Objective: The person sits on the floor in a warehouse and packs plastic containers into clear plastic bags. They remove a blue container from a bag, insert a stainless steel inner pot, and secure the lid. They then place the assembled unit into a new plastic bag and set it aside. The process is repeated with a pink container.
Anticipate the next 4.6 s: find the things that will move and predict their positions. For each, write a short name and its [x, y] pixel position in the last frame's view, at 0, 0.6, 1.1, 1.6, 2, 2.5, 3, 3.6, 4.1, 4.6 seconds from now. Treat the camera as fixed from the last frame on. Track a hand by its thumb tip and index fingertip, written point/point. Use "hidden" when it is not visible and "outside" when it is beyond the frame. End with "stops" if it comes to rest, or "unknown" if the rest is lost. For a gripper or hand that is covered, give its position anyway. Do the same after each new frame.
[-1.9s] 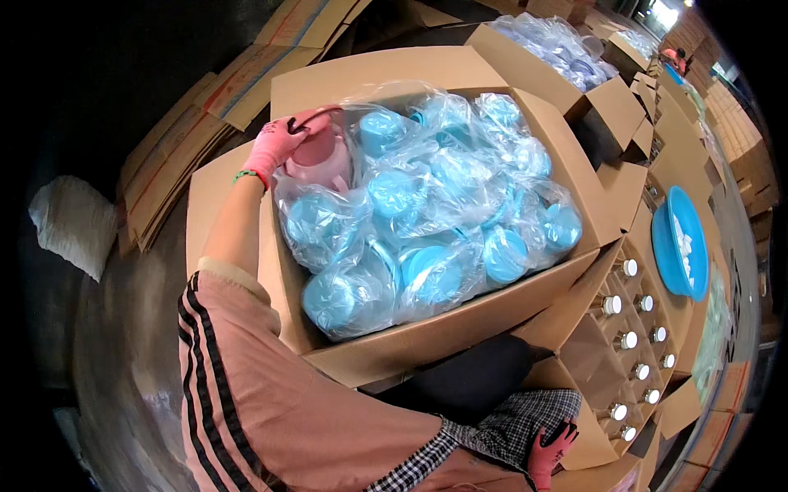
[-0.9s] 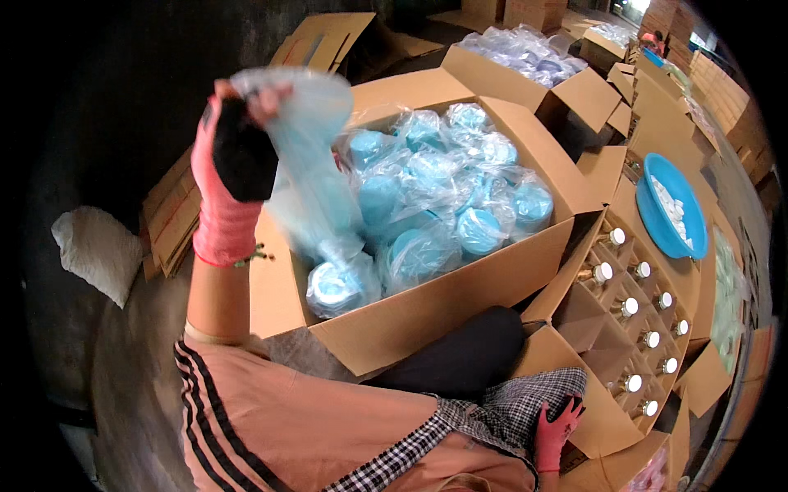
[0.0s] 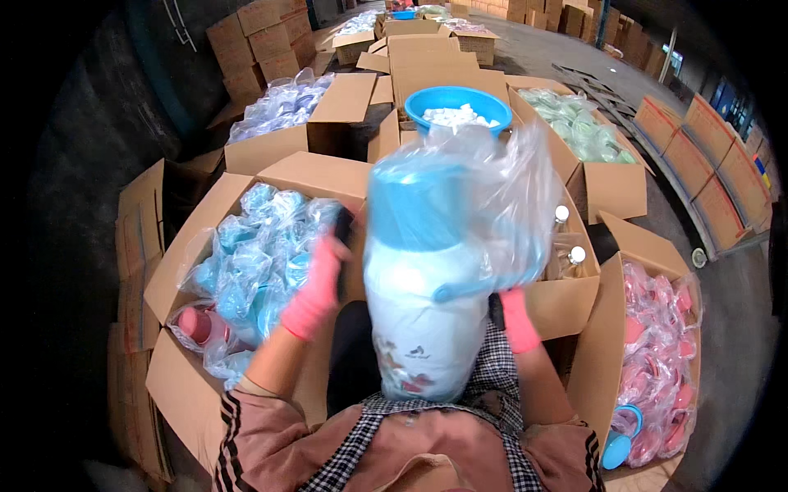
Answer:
light blue thermos jug: [425, 289] [423, 294] [480, 308] [475, 309] [486, 340] [485, 349] [475, 354] [461, 350] [507, 306] [452, 321]
clear plastic bag: [492, 221] [427, 331] [413, 366] [421, 366] [398, 338] [402, 328] [395, 326] [403, 325] [407, 357] [399, 375]
round blue base lid with black center: hidden hidden hidden hidden hidden hidden hidden hidden [411, 266] [470, 252]
left hand: [332, 241]/[337, 211] [367, 307]/[386, 297] [462, 263]/[473, 255] [446, 265]/[447, 254] [447, 330]/[438, 295] [440, 341]/[433, 312] [435, 353]/[431, 322] [431, 348]/[430, 323] [394, 358]/[395, 353] [378, 369]/[379, 355]
right hand: [491, 279]/[493, 262] [451, 322]/[449, 307] [483, 282]/[477, 272] [542, 328]/[552, 214] [568, 332]/[588, 280] [613, 334]/[615, 353] [585, 319]/[612, 316] [531, 354]/[541, 320] [578, 294]/[591, 253] [434, 388]/[445, 366]

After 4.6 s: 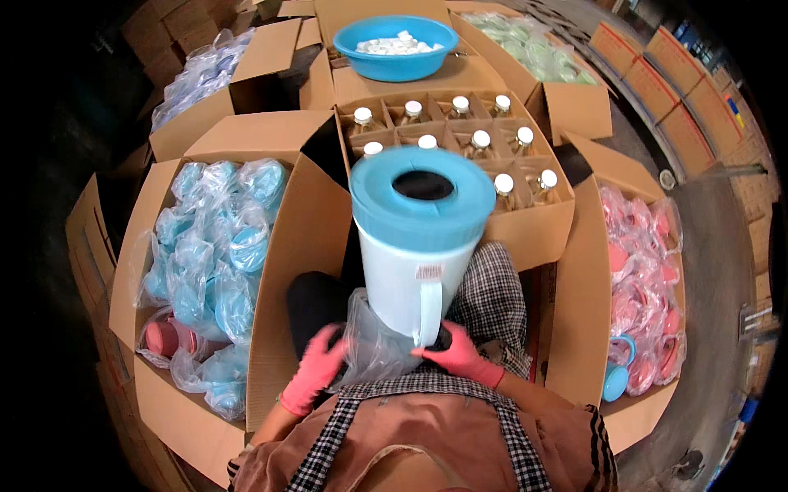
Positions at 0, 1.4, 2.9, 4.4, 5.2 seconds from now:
light blue thermos jug: [416, 271] [403, 281] [409, 275] [409, 275] [404, 268]
round blue base lid with black center: [422, 191] [395, 197] [402, 177] [260, 192] [295, 228]
shiny silver inner flask: [501, 196] [501, 196] [501, 196] [478, 71] [393, 167]
left hand: [349, 344]/[345, 328] [339, 202]/[335, 174] [381, 239]/[354, 184] [301, 157]/[334, 135] [320, 195]/[330, 173]
right hand: [414, 353]/[420, 325] [433, 190]/[439, 188] [454, 153]/[388, 159] [615, 116]/[596, 115] [424, 177]/[442, 131]

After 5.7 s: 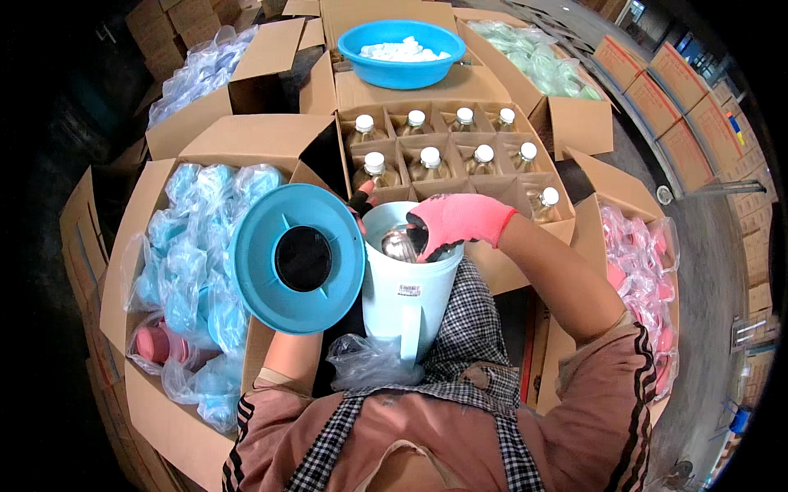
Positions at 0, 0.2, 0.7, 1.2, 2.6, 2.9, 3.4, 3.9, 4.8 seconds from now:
light blue thermos jug: [410, 295] [406, 292] [406, 292] [406, 296] [402, 313] [399, 315] [398, 309] [397, 314] [385, 313]
round blue base lid with black center: [299, 258] [304, 243] [406, 206] [406, 219] [407, 236] [401, 240] [391, 240] [388, 246] [378, 245]
left hand: [338, 219]/[339, 189] [329, 204]/[318, 168] [368, 230]/[355, 182] [360, 229]/[348, 194] [376, 305]/[371, 241] [344, 225]/[349, 210] [332, 196]/[337, 195] [336, 185]/[342, 183] [317, 220]/[328, 209]
right hand: [421, 267]/[415, 227] [403, 201]/[408, 192] [458, 149]/[430, 161] [450, 185]/[435, 176] [443, 300]/[441, 231] [443, 287]/[444, 217] [438, 204]/[426, 227] [436, 218]/[435, 204] [417, 274]/[415, 235]

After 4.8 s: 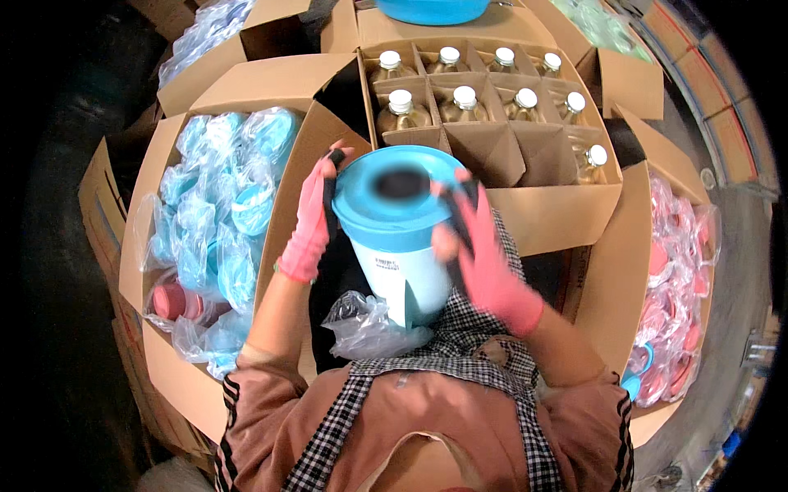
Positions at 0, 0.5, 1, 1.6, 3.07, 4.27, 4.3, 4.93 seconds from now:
light blue thermos jug: [404, 271] [431, 265] [408, 280] [399, 280] [402, 282] [411, 304] stops
clear plastic bag: [369, 327] [369, 327] [369, 327] [369, 327] [380, 331] [429, 231] [438, 228] [436, 171]
round blue base lid with black center: [399, 193] [427, 196] [414, 213] [427, 221] [416, 217] hidden hidden [415, 237]
left hand: [328, 162]/[345, 150] [365, 180]/[358, 156] [363, 171]/[388, 152] [377, 174]/[423, 183] [350, 332]/[347, 321] [365, 268]/[367, 185] [369, 235]/[375, 164] [264, 119]/[273, 107]
right hand: [441, 231]/[443, 184] [516, 136]/[498, 131] [465, 189]/[465, 167] [458, 233]/[446, 220] [457, 286]/[444, 244] [478, 240]/[453, 210] [486, 239]/[459, 201] [468, 127]/[464, 119]

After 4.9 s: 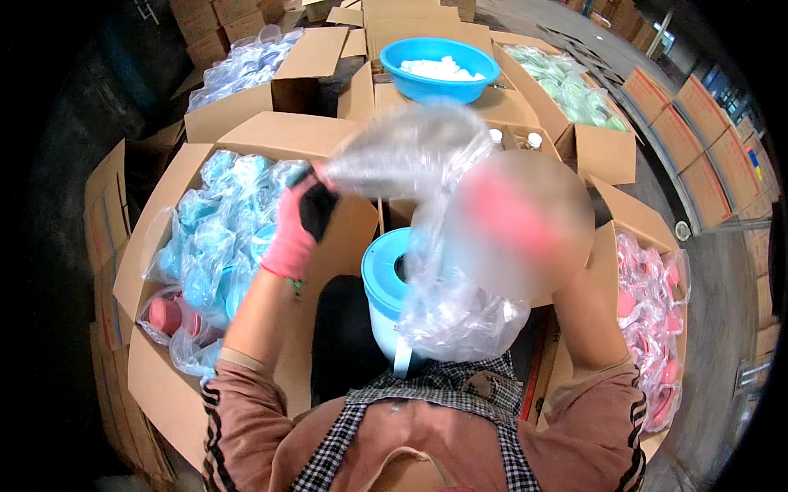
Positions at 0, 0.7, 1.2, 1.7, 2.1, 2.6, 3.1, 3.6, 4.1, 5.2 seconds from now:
light blue thermos jug: [400, 330] [400, 330] [400, 330] [400, 330] [400, 330] [400, 330] [415, 315] [400, 238] [440, 251] [492, 318]
clear plastic bag: [437, 228] [406, 96] [420, 186] [424, 187] [413, 200] [419, 237] [415, 228] [416, 180] [449, 188] [475, 333]
round blue base lid with black center: [396, 271] [396, 271] [396, 271] [396, 271] [396, 271] [396, 271] [434, 275] [409, 139] [473, 156] hidden
left hand: [309, 167]/[317, 159] [364, 175]/[363, 170] [375, 233]/[378, 234] [373, 227]/[377, 222] [351, 322]/[357, 311] [389, 386]/[392, 375] [401, 360]/[404, 351] [324, 261]/[327, 245] [371, 298]/[366, 275] [416, 292]/[410, 236]
right hand: [463, 195]/[461, 189] [466, 198]/[460, 182] [481, 264]/[477, 248] [482, 274]/[473, 261] [466, 276]/[460, 260] [472, 296]/[470, 284] [437, 285]/[433, 280] [453, 316]/[455, 293] [467, 276]/[443, 239] [447, 368]/[473, 341]

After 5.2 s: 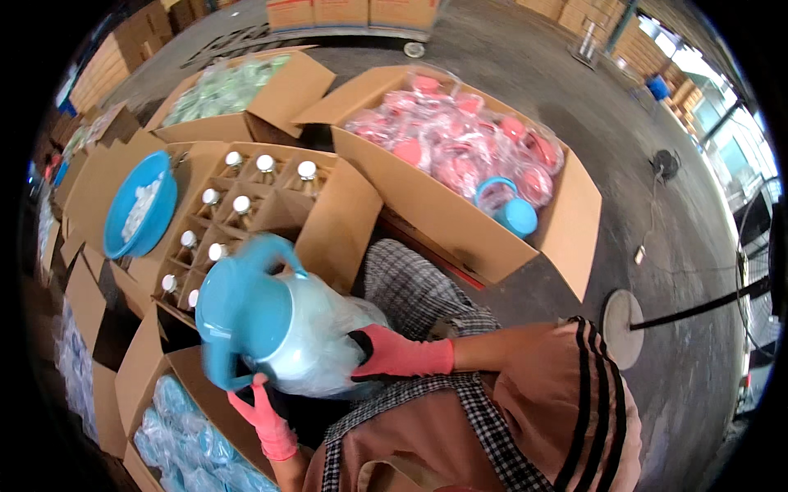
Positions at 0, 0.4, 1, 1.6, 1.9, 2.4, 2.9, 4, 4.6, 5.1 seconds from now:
light blue thermos jug: [295, 332] [290, 325] [290, 301] [287, 329] [288, 328] [295, 315] [297, 314] [327, 319] [559, 104] [629, 128]
clear plastic bag: [323, 338] [311, 339] [293, 316] [301, 347] [301, 342] [305, 334] [314, 340] [331, 352] [525, 132] [618, 133]
bagged pink thermos with flower print: [533, 184] [533, 184] [533, 184] [538, 185] [526, 181] [538, 143] [450, 89] [495, 144] [480, 129] [458, 110]
left hand: [258, 376]/[220, 352] [311, 397]/[249, 408] [273, 380]/[215, 372] [228, 382]/[198, 365] [232, 385]/[201, 367] [246, 368]/[219, 348] [273, 375]/[253, 365] [299, 360]/[264, 351] [361, 166]/[350, 170] [249, 134]/[259, 126]
right hand: [347, 374]/[339, 336] [312, 374]/[303, 359] [271, 377]/[265, 353] [516, 186]/[525, 161] [511, 182]/[513, 177] [574, 84]/[564, 90] [404, 10]/[405, 18] [340, 322]/[306, 300] [706, 101]/[699, 67] [683, 129]/[677, 139]

